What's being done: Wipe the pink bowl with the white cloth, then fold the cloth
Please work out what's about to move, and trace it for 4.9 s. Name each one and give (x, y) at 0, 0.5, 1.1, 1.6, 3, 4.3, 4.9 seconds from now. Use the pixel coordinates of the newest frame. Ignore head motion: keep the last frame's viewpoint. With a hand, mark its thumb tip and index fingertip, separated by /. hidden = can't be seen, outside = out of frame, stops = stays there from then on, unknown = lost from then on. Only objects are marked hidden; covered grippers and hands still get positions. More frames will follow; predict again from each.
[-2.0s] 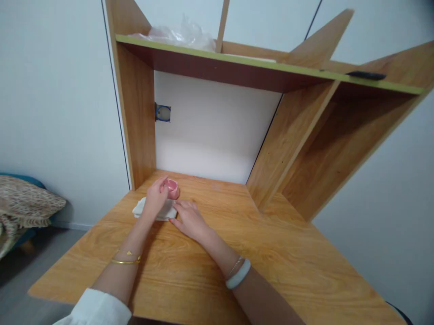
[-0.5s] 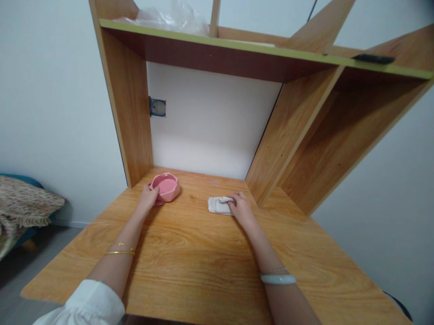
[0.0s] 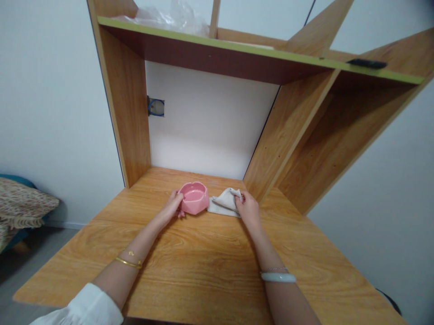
pink bowl: (194, 198) (199, 206) (199, 207) (197, 207) (200, 206) (201, 203) (200, 201)
white cloth: (225, 202) (226, 199) (238, 177) (238, 211) (229, 213) (228, 216) (225, 216)
left hand: (184, 195)/(185, 192) (189, 202)/(190, 197) (191, 203)/(191, 198) (193, 199)/(193, 198) (200, 212)/(196, 188) (203, 208)/(193, 186) (198, 207)/(191, 185)
right hand: (237, 197)/(236, 195) (235, 190)/(233, 190) (242, 161)/(241, 161) (206, 195)/(207, 201) (214, 201)/(220, 191) (216, 203)/(214, 192) (215, 200)/(219, 186)

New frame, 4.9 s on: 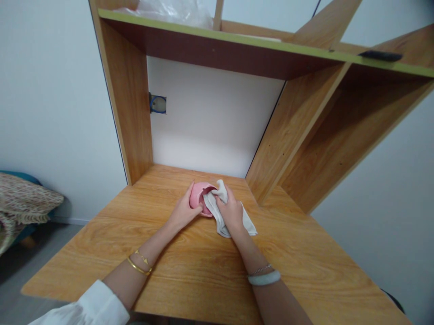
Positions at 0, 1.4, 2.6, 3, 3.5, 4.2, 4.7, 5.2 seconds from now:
left hand: (201, 205)/(193, 183) (206, 207)/(197, 183) (209, 205)/(201, 189) (203, 209)/(201, 189) (204, 203)/(198, 189) (206, 205)/(196, 183) (206, 203)/(197, 183) (204, 207)/(200, 187)

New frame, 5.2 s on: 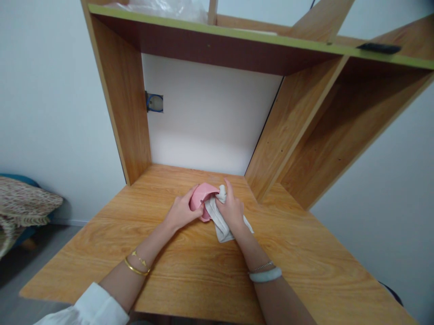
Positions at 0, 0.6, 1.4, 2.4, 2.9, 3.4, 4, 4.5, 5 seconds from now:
pink bowl: (203, 200) (204, 194) (176, 182) (208, 187) (242, 195) stops
white cloth: (223, 219) (223, 218) (217, 217) (204, 229) (204, 229) (202, 229) (202, 217) (202, 210) (204, 210)
left hand: (202, 205)/(199, 185) (205, 203)/(198, 187) (169, 180)/(172, 190) (196, 189)/(194, 184) (182, 192)/(180, 197) (175, 198)/(170, 205) (173, 190)/(174, 194) (169, 191)/(170, 185) (171, 198)/(170, 203)
right hand: (217, 197)/(226, 181) (218, 196)/(227, 181) (220, 198)/(220, 195) (221, 187)/(216, 187) (254, 196)/(251, 200) (224, 198)/(220, 197) (225, 199)/(224, 198) (233, 194)/(231, 190) (238, 211)/(241, 217)

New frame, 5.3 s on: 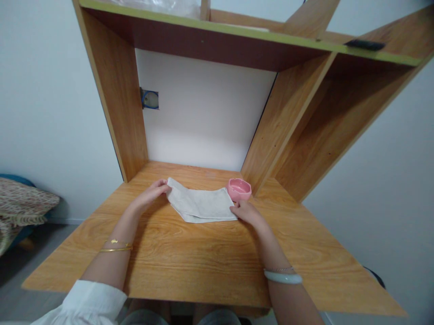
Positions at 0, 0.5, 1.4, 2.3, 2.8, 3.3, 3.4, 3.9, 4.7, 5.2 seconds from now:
white cloth: (201, 204) (196, 206) (198, 207) (197, 208) (195, 214) (198, 211) (199, 210) (199, 210) (176, 212) (172, 213)
left hand: (171, 190)/(171, 188) (160, 192)/(159, 189) (164, 209)/(167, 211) (158, 225)/(162, 224) (155, 222)/(154, 223) (169, 207)/(173, 202) (180, 209)/(186, 208) (195, 215)/(197, 210) (141, 185)/(146, 180) (152, 186)/(156, 182)
right hand: (232, 209)/(234, 214) (231, 207)/(234, 208) (233, 209)/(236, 214) (235, 219)/(232, 215) (236, 213)/(235, 213) (229, 207)/(232, 207) (229, 208)/(233, 210) (230, 201)/(233, 201) (153, 211)/(153, 197) (188, 200)/(192, 195)

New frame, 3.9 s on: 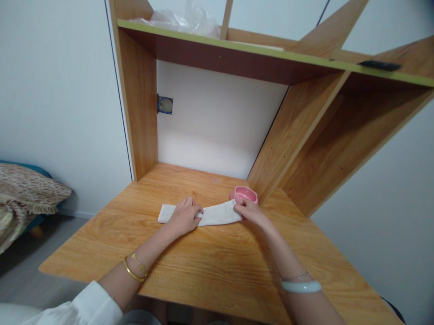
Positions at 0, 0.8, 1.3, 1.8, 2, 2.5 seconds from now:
white cloth: (204, 215) (182, 214) (177, 215) (232, 221) (249, 219) (251, 220)
left hand: (200, 219)/(202, 214) (151, 185)/(156, 180) (161, 186)/(165, 183) (170, 193)/(173, 188) (179, 200)/(183, 196) (192, 199)/(190, 204)
right hand: (236, 209)/(239, 208) (160, 211)/(161, 198) (194, 204)/(198, 199) (246, 221)/(249, 212) (263, 220)/(266, 213) (203, 209)/(203, 202)

